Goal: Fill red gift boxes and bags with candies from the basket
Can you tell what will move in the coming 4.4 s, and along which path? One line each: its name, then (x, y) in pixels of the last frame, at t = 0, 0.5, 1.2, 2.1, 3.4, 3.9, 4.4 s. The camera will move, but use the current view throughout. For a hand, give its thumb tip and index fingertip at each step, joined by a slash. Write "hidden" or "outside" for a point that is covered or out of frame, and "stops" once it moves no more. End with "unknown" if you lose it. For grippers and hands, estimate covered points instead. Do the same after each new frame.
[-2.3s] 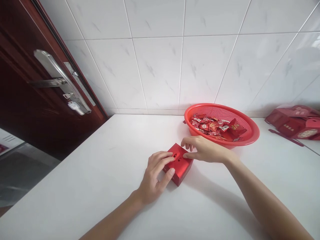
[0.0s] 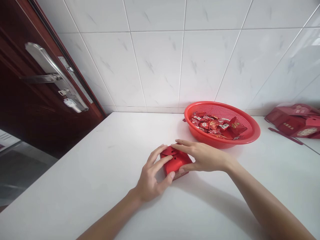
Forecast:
small red gift box with folded top: (175, 163) (176, 163) (173, 158) (174, 160) (173, 159) (173, 160) (197, 170)
left hand: (171, 171)/(174, 158) (171, 169)/(174, 155) (169, 163)/(171, 152) (170, 166)/(174, 156) (169, 165)/(174, 156) (167, 165)/(173, 153) (163, 164)/(169, 166)
right hand: (177, 171)/(170, 148) (176, 173)/(169, 149) (176, 164)/(173, 147) (174, 173)/(172, 152) (174, 172)/(180, 161) (169, 169)/(175, 158) (201, 176)/(194, 158)

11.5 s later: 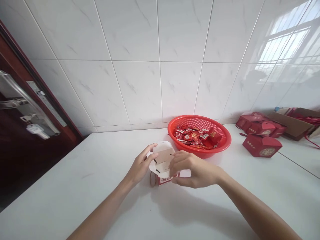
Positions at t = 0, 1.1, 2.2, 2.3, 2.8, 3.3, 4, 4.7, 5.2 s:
left hand: (157, 152)/(158, 145) (149, 154)/(156, 157) (152, 155)/(157, 159) stops
right hand: (172, 181)/(174, 185) (193, 143)/(191, 138) (186, 136)/(188, 135) (186, 135)/(190, 135) (190, 128)/(196, 129) (188, 129)/(186, 124) (189, 136)/(183, 134) (185, 133)/(184, 129) (184, 125)/(183, 121)

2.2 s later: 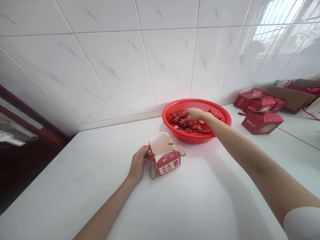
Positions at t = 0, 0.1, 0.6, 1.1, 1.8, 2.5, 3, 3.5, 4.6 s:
bunch of red wrapped candies: hidden hidden hidden hidden hidden (182, 114) (185, 115) (183, 113) (161, 126)
left hand: (148, 147)/(154, 150) (148, 148)/(154, 151) (149, 148)/(154, 152) (149, 148)/(155, 152) (149, 148)/(155, 154) (149, 148)/(155, 153) (149, 148)/(155, 152) (149, 148)/(155, 151) (162, 130)/(160, 118)
right hand: (183, 122)/(185, 122) (183, 121)/(187, 121) (186, 114)/(192, 114) (185, 115)/(182, 110) (186, 122)/(180, 121) (181, 120)/(180, 115) (179, 110)/(177, 106) (178, 109)/(178, 108) (160, 127)/(154, 125)

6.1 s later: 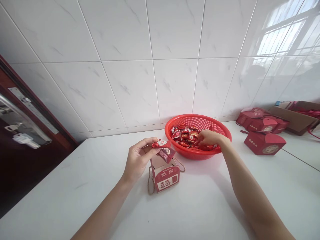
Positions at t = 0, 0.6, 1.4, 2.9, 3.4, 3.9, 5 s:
red and white gift box with rope handles: (166, 173) (166, 173) (166, 173) (166, 181) (171, 187) (176, 194) (186, 203)
bunch of red wrapped candies: (164, 149) (166, 150) (154, 151) (155, 175) (177, 204) stops
red candy packet with white dots: (198, 141) (181, 133) (175, 146) (172, 161) (169, 158) (174, 178) (188, 193)
left hand: (162, 147)/(160, 142) (163, 149)/(163, 144) (157, 148)/(160, 141) (159, 174)/(166, 181) unknown
right hand: (200, 145)/(201, 145) (181, 125)/(182, 133) (171, 139)/(172, 142) (170, 156)/(179, 158) (166, 152)/(169, 157) (174, 172)/(170, 177) (197, 144)/(187, 139)

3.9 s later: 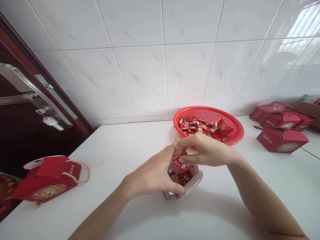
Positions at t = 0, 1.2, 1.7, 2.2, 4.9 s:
red and white gift box with rope handles: (184, 178) (193, 187) (196, 188) (195, 182) (193, 196)
red candy packet with white dots: (183, 164) (194, 179) stops
small red candy with white flower print: hidden hidden (201, 130) (198, 148) hidden
left hand: (184, 189)/(189, 150) (190, 211)/(195, 147) (193, 217)/(202, 152) (196, 197)/(193, 141) (180, 191)/(197, 167)
right hand: (182, 159)/(178, 163) (205, 136)/(194, 130) (202, 130)/(200, 131) (203, 145)/(197, 142) (201, 189)/(197, 195)

